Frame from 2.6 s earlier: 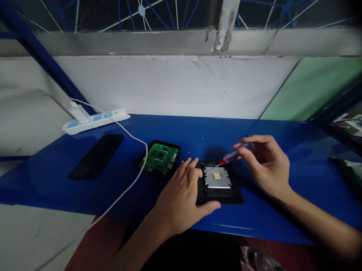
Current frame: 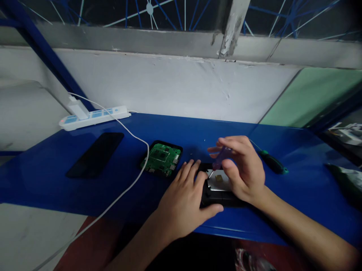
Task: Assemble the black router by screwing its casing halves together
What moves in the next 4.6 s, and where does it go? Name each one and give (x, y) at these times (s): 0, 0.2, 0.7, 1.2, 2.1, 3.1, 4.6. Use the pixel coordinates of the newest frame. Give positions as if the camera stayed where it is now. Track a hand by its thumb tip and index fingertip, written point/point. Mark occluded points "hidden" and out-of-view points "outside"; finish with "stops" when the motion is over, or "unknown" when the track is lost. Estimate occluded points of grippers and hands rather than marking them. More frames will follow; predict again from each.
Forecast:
clear and red screwdriver: (219, 160) (218, 158) (222, 158) (227, 159) (222, 159) stops
left hand: (219, 208)/(207, 178) (220, 208)/(207, 178) (218, 207)/(208, 172) (218, 207)/(207, 172) (217, 210)/(210, 171) stops
right hand: (221, 162)/(221, 140) (228, 160)/(222, 134) (217, 164)/(218, 141) (217, 163)/(219, 142) (226, 161)/(223, 137) (222, 165)/(218, 145) (219, 164)/(221, 146)

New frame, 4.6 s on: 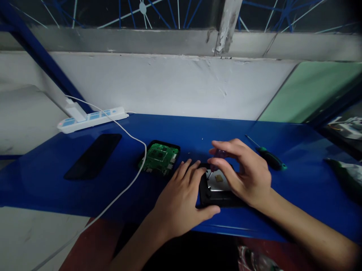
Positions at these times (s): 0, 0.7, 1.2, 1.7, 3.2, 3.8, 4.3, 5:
clear and red screwdriver: (217, 158) (227, 145) (238, 133) hidden (247, 142) stops
black casing half with metal plate and label: (219, 186) (221, 185) (221, 185) (221, 185) (254, 196) stops
green circuit board: (159, 158) (159, 158) (159, 158) (159, 158) (211, 179) (213, 180) (214, 179) (216, 178)
black hollow casing half: (163, 150) (163, 150) (163, 150) (163, 150) (208, 175) (209, 177) (208, 180) (208, 185)
left hand: (215, 209)/(209, 170) (213, 208)/(206, 172) (211, 207)/(207, 175) (210, 205)/(206, 179) (221, 213)/(229, 193) (198, 201)/(201, 158) (197, 210)/(202, 155) (194, 207)/(203, 157)
right hand: (214, 163)/(215, 145) (227, 139)/(232, 118) (236, 136)/(236, 130) (241, 125)/(246, 122) (252, 121)/(248, 122) (234, 138)/(228, 141) (233, 208)/(228, 181) (234, 189)/(220, 163)

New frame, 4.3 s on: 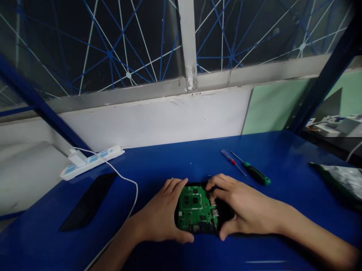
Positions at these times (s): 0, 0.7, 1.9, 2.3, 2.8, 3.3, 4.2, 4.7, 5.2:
green circuit board: (196, 209) (197, 206) (188, 172) (187, 172) (188, 171) (187, 169) (189, 170) (191, 174) (185, 189)
left hand: (189, 246)/(190, 181) (187, 243)/(190, 184) (183, 189)/(178, 153) (184, 189)/(177, 154) (182, 190)/(177, 155) (183, 192)/(180, 157) (184, 197)/(180, 157) (188, 190)/(193, 154) (190, 224)/(178, 156)
right hand: (219, 239)/(214, 207) (219, 216)/(202, 189) (207, 185)/(199, 152) (202, 193)/(198, 151) (202, 190)/(201, 148) (201, 191)/(199, 150) (200, 194)/(201, 148) (194, 196)/(196, 149) (193, 231)/(201, 159)

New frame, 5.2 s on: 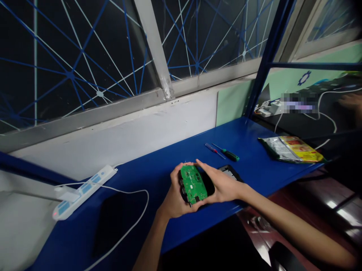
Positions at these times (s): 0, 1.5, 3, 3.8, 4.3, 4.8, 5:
green circuit board: (193, 184) (195, 180) (192, 176) (193, 180) (192, 181) (197, 183) (200, 185)
left hand: (202, 203)/(182, 165) (192, 196)/(178, 169) (200, 193)/(173, 163) (188, 198)/(179, 167) (187, 200)/(177, 170) (195, 212)/(180, 175) (198, 218)/(183, 177)
right hand: (204, 207)/(197, 160) (210, 195)/(204, 155) (202, 195)/(198, 154) (210, 191)/(195, 161) (214, 182)/(194, 160) (218, 184)/(200, 158) (219, 185)/(204, 159)

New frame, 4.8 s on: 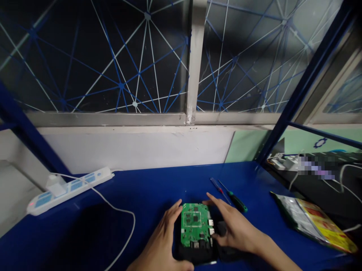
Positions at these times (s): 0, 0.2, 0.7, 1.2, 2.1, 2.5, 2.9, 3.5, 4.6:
black casing half with metal plate and label: (224, 232) (224, 232) (224, 232) (224, 232) (225, 232) (227, 235) (230, 235) (191, 234) (191, 222)
green circuit board: (196, 225) (199, 229) (197, 235) (197, 238) (197, 240) (197, 238) (196, 239) hidden hidden
black hollow casing half: (197, 248) (197, 248) (197, 248) (197, 248) (197, 240) (197, 239) (196, 240) hidden hidden
left hand: (183, 266)/(181, 207) outside/(183, 210) outside/(184, 208) outside/(188, 213) outside/(191, 226) (186, 270)/(189, 226) (186, 270)/(187, 225) (195, 270)/(178, 210) (192, 258)/(180, 211)
right hand: (221, 236)/(207, 194) (222, 238)/(210, 197) (219, 244)/(208, 202) (219, 246)/(205, 205) (234, 241)/(226, 205) outside/(229, 209) (252, 260)/(235, 207) (212, 253)/(205, 202) (201, 261)/(205, 204)

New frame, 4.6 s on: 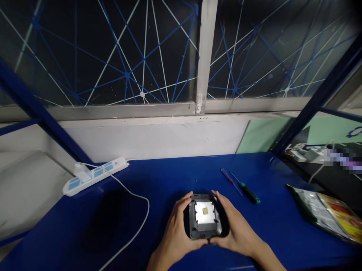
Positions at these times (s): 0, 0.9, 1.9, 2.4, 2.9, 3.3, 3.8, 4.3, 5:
left hand: (203, 240)/(191, 200) (198, 240)/(196, 198) (216, 253)/(191, 189) (198, 242)/(195, 195) (197, 243)/(195, 197) (200, 249)/(197, 200) (202, 250)/(199, 201) (201, 250)/(199, 202) (204, 254)/(199, 204)
right hand: (212, 244)/(216, 194) (214, 248)/(224, 195) (215, 249)/(218, 185) (216, 243)/(218, 189) (218, 247)/(221, 191) (221, 253)/(218, 192) (220, 254)/(215, 193) (222, 258)/(212, 195) (219, 258)/(210, 198)

